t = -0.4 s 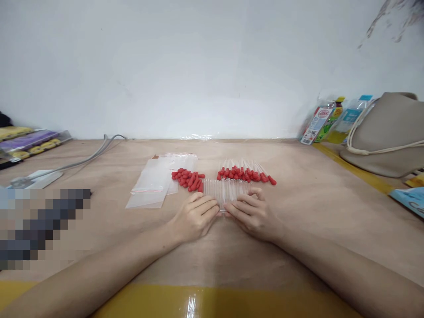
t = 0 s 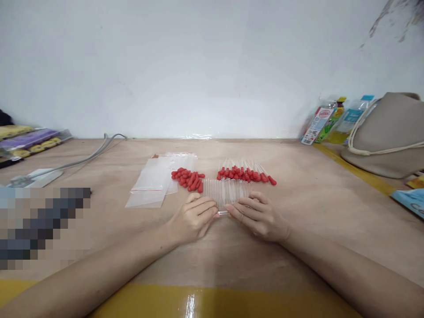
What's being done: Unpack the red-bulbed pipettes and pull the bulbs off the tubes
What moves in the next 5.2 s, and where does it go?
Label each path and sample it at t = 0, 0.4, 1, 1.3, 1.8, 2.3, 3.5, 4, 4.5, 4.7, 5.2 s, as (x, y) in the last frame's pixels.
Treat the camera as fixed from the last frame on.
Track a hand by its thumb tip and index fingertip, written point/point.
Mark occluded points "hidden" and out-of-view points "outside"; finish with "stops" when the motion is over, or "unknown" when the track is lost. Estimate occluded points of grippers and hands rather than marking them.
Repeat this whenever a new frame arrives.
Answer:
red pipette bulb: (229, 213) (255, 190) (265, 186) (265, 186) hidden hidden hidden (264, 188) stops
clear pipette tube: (221, 213) (213, 200) (206, 184) (206, 191) hidden hidden hidden hidden hidden hidden hidden
red pipette bulb: hidden hidden hidden hidden (270, 180) (270, 181) (239, 192) (230, 205) (233, 210) (235, 211) (259, 182)
clear pipette tube: hidden hidden hidden hidden (262, 169) (262, 169) (223, 193) (222, 204) (222, 208) (224, 209) (211, 190)
left hand: (216, 213)/(220, 213) (206, 203)/(211, 200) (202, 190)/(206, 192) (209, 199)/(212, 195) (213, 202)/(215, 195) (213, 205)/(215, 198) (214, 195)/(220, 189) (218, 204)/(218, 203) (216, 208)/(217, 208) (216, 209)/(217, 209) (203, 194)/(210, 191)
right hand: (238, 214)/(227, 213) (256, 194)/(250, 188) (269, 190)/(269, 191) (266, 185)/(267, 188) (263, 178)/(265, 180) (264, 180)/(265, 178) (248, 191)/(242, 189) (230, 205)/(228, 201) (237, 211)/(229, 207) (240, 211)/(231, 208) (258, 188)/(253, 182)

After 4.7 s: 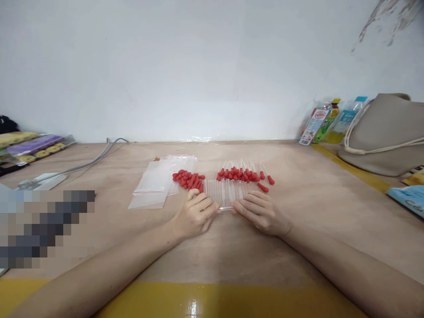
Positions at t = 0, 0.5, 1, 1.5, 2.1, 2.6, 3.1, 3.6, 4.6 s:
red pipette bulb: (235, 208) (256, 181) (269, 178) (265, 182) stops
clear pipette tube: (224, 208) (212, 190) (207, 189) (208, 192) hidden hidden hidden hidden hidden
red pipette bulb: (271, 180) hidden hidden hidden (272, 180) (249, 186) (230, 202) (230, 205) (271, 170)
clear pipette tube: (264, 169) hidden hidden hidden (265, 169) (232, 185) (223, 202) (222, 205) (214, 180)
left hand: (217, 209)/(218, 209) (204, 195)/(210, 192) (205, 189)/(210, 191) (214, 202)/(218, 197) (218, 208)/(218, 195) (213, 196)/(217, 181) (219, 202)/(223, 201) (217, 206)/(222, 205) (203, 189)/(213, 178)
right hand: (240, 210)/(231, 207) (257, 188)/(252, 182) (268, 179)/(270, 178) (266, 178)/(266, 184) (269, 176)/(273, 182) (247, 188)/(245, 179) (231, 203)/(229, 198) (234, 208)/(228, 203) (270, 172)/(270, 169)

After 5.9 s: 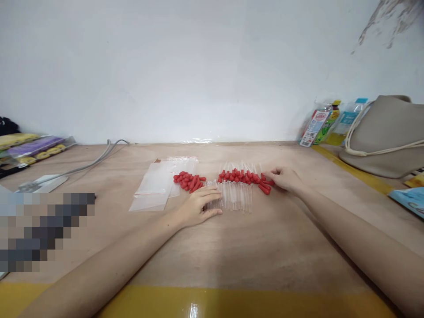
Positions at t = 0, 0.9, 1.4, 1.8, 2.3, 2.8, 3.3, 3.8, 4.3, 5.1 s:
red pipette bulb: (264, 178) (260, 163) (232, 205) (231, 209) (233, 210) (234, 211) (274, 166) (266, 178) (267, 183) hidden
clear pipette tube: (260, 168) (252, 152) (224, 202) (224, 207) (225, 209) (224, 211) (212, 179) (213, 185) (214, 194) hidden
left hand: (222, 213)/(225, 197) (218, 202)/(220, 182) (224, 206)/(227, 200) (222, 209)/(226, 207) (221, 213)/(227, 212) (220, 213)/(227, 212) (206, 186)/(214, 176) (210, 191)/(215, 190) (222, 207)/(221, 193) (219, 208)/(222, 185)
right hand: (264, 174)/(268, 180) (258, 166)/(259, 160) (232, 206)/(229, 203) (231, 209)/(230, 207) (237, 212)/(230, 211) (241, 215)/(233, 213) (272, 168)/(271, 166) (265, 176)/(269, 178) (266, 178)/(266, 181) (258, 172)/(256, 168)

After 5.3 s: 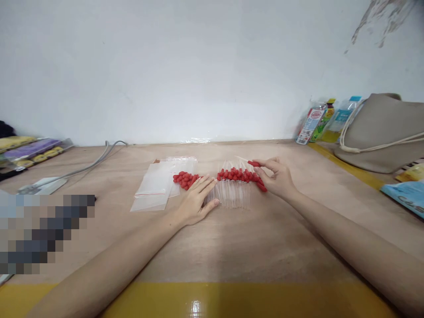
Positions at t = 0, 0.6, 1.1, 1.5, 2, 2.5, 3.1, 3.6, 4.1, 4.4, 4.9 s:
red pipette bulb: (254, 163) (231, 196) (227, 201) (229, 203) (234, 203) (270, 169) (264, 177) hidden hidden hidden (266, 175)
clear pipette tube: (242, 159) (220, 196) (221, 201) (222, 203) (224, 203) (216, 178) (219, 190) hidden hidden hidden hidden
red pipette bulb: hidden hidden hidden hidden hidden hidden hidden (244, 172) (243, 169) (250, 175) (239, 196)
clear pipette tube: hidden hidden hidden hidden hidden hidden hidden (241, 164) (234, 165) (233, 171) (225, 196)
left hand: (217, 202)/(218, 180) (218, 198)/(221, 195) (219, 202)/(223, 199) (219, 204)/(222, 202) (218, 204)/(220, 202) (207, 185)/(216, 178) (230, 203)/(227, 196) (226, 210)/(231, 194) (231, 212)/(230, 190) (234, 204)/(226, 184) (220, 197)/(223, 194)
right hand: (256, 168)/(253, 162) (230, 205)/(226, 192) (229, 204)/(224, 202) (234, 205)/(227, 204) (243, 208)/(231, 205) (270, 171)/(265, 166) (266, 174)/(264, 175) (239, 172)/(242, 171) (237, 166)/(239, 173) (249, 179)/(245, 174) (241, 200)/(236, 190)

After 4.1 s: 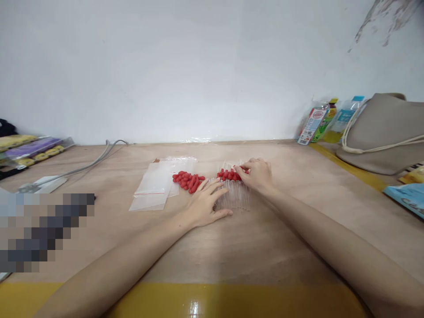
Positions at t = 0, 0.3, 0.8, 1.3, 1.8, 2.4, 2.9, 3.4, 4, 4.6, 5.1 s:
red pipette bulb: (243, 169) (250, 175) (239, 196) (234, 200) (237, 202) (241, 203) (268, 167) (266, 169) (263, 174) hidden hidden
clear pipette tube: (234, 165) (233, 171) (224, 196) (225, 200) (226, 202) (228, 202) (212, 179) (214, 184) (214, 192) hidden hidden
left hand: (231, 213)/(230, 191) (234, 205)/(226, 184) (219, 197)/(223, 194) (220, 202)/(226, 200) (219, 204)/(225, 201) (219, 204)/(225, 201) (204, 187)/(212, 179) (212, 190)/(216, 187) (222, 207)/(222, 192) (216, 197)/(217, 190) (214, 193)/(219, 182)
right hand: (237, 166)/(239, 173) (249, 180)/(245, 174) (240, 200)/(236, 190) (236, 203)/(230, 200) (239, 205)/(232, 201) (247, 206)/(237, 201) (269, 170)/(265, 165) (269, 171)/(272, 169) (265, 172)/(266, 172) (247, 172)/(250, 177) (252, 177)/(251, 177)

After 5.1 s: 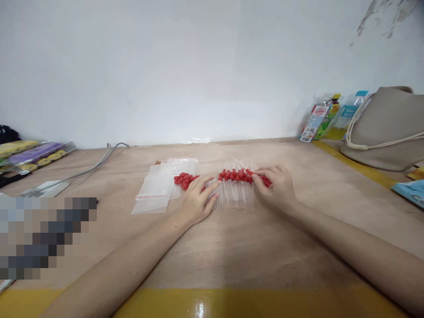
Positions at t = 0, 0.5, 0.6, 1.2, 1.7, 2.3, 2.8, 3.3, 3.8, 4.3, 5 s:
red pipette bulb: (255, 174) (241, 199) (241, 201) (235, 207) (239, 206) (275, 161) (269, 168) (266, 175) hidden hidden hidden
clear pipette tube: (243, 169) (227, 198) (228, 200) (227, 206) (229, 205) (220, 177) (225, 188) (226, 195) hidden hidden hidden
red-bulbed pipette: hidden hidden hidden hidden hidden hidden hidden hidden hidden (236, 172) (232, 197)
left hand: (216, 194)/(221, 183) (221, 198)/(226, 195) (223, 199)/(226, 196) (226, 207)/(226, 207) (224, 206)/(225, 205) (212, 187)/(220, 181) (226, 192)/(230, 195) (239, 207)/(236, 198) (227, 209)/(229, 196) (229, 210)/(228, 194) (222, 197)/(225, 190)
right hand: (255, 177)/(254, 177) (243, 203)/(240, 195) (237, 206)/(235, 195) (236, 209)/(234, 206) (242, 209)/(235, 204) (276, 165)/(271, 160) (270, 170)/(267, 169) (268, 174)/(269, 174) (245, 179)/(245, 176) (232, 172)/(235, 177) (248, 197)/(241, 195)

